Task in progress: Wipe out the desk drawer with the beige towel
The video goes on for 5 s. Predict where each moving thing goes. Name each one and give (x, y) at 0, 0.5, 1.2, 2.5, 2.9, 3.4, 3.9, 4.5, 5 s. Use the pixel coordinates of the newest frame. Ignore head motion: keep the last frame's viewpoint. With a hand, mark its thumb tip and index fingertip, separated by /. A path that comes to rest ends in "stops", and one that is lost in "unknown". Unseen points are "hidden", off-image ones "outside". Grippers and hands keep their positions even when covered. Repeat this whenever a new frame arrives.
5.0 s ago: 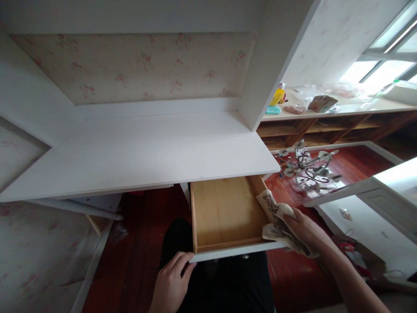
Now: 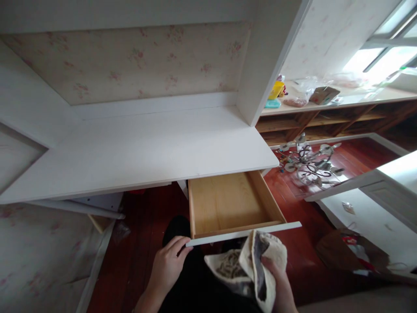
beige patterned towel: hidden (205, 266) (281, 248) (278, 230) (273, 226) (260, 215) (233, 166) (173, 138) (176, 139)
wooden drawer with white front: (233, 207) (232, 207) (233, 207) (228, 191) (226, 183) (220, 178) (199, 175) stops
left hand: (191, 247)/(192, 240) (190, 246)/(191, 240) (190, 245)/(191, 239) (185, 207)/(186, 189) (184, 189)/(179, 173) (183, 181)/(180, 177) (179, 182)/(180, 175) (176, 185)/(179, 174) (179, 167)/(177, 156)

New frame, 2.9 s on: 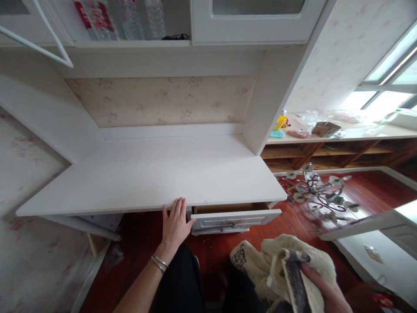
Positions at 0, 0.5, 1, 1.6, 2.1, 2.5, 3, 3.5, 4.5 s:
beige patterned towel: (285, 271) (271, 256) (243, 201) (186, 164) (188, 165) (190, 168) (184, 169) (197, 169) (195, 168)
wooden drawer with white front: (235, 215) (229, 208) (208, 203) stops
left hand: (192, 216)/(188, 199) (192, 207)/(188, 202) (187, 207)/(188, 200) (184, 211)/(188, 200) (189, 193)/(189, 182) (161, 170)/(162, 174) (151, 163)/(152, 166) (173, 175)/(170, 179) (166, 178)/(166, 181)
right hand: (300, 262)/(293, 250) (285, 243)/(280, 237) (250, 183)/(253, 178) (177, 177)/(174, 165) (199, 178)/(198, 176) (199, 166)/(200, 168) (201, 147)/(200, 149) (214, 155)/(219, 154) (211, 156)/(212, 150)

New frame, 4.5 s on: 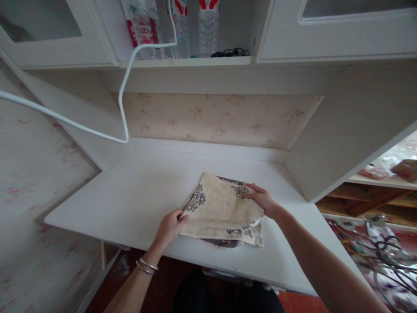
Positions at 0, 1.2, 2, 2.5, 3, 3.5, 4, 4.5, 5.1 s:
beige patterned towel: (223, 210) (207, 209) (208, 216) (211, 219) (207, 219) (203, 215) stops
left hand: (186, 217)/(185, 220) (180, 219)/(184, 219) (189, 220)/(190, 223) (208, 176)/(210, 178) (203, 180)/(203, 181) (194, 170)/(194, 172) (194, 173)/(198, 174) unknown
right hand: (245, 196)/(246, 185) (229, 215)/(227, 195) (246, 210)/(246, 211) (244, 195)/(247, 190) (243, 189)/(242, 190) unknown

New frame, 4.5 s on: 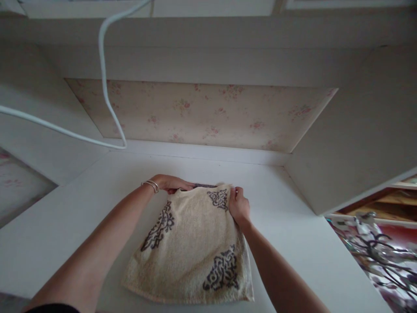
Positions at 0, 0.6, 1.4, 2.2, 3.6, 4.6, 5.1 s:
beige patterned towel: (194, 243) (194, 244) (194, 240) (193, 234) (201, 284) (220, 290) (218, 270)
right hand: (234, 189)/(234, 190) (234, 187)/(234, 190) (234, 187)/(234, 189) (237, 187)/(237, 190) outside (293, 284)/(275, 276) (282, 268)/(273, 268)

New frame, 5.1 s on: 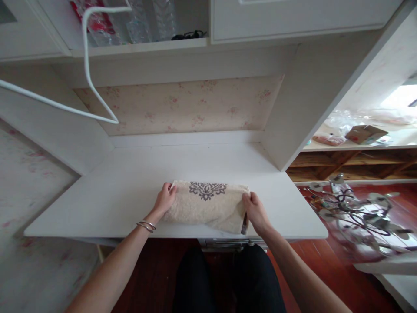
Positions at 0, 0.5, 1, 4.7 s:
left hand: (176, 187)/(174, 188) (186, 201)/(186, 194) (187, 201)/(188, 195) (264, 311)/(262, 309)
right hand: (244, 194)/(242, 198) (232, 224)/(236, 222) (248, 211)/(250, 205) (301, 205)/(306, 205)

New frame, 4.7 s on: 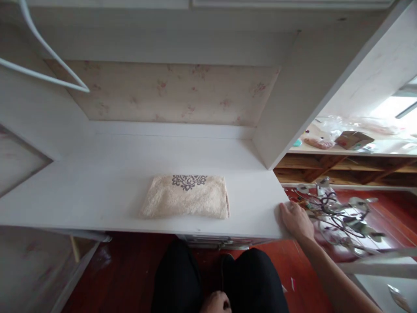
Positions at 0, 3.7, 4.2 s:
beige patterned towel: (187, 197) (189, 190) (211, 203)
wooden drawer with white front: (222, 239) hidden (231, 292)
right hand: (284, 203)/(289, 205) (189, 220)/(186, 206) (215, 230)/(215, 222)

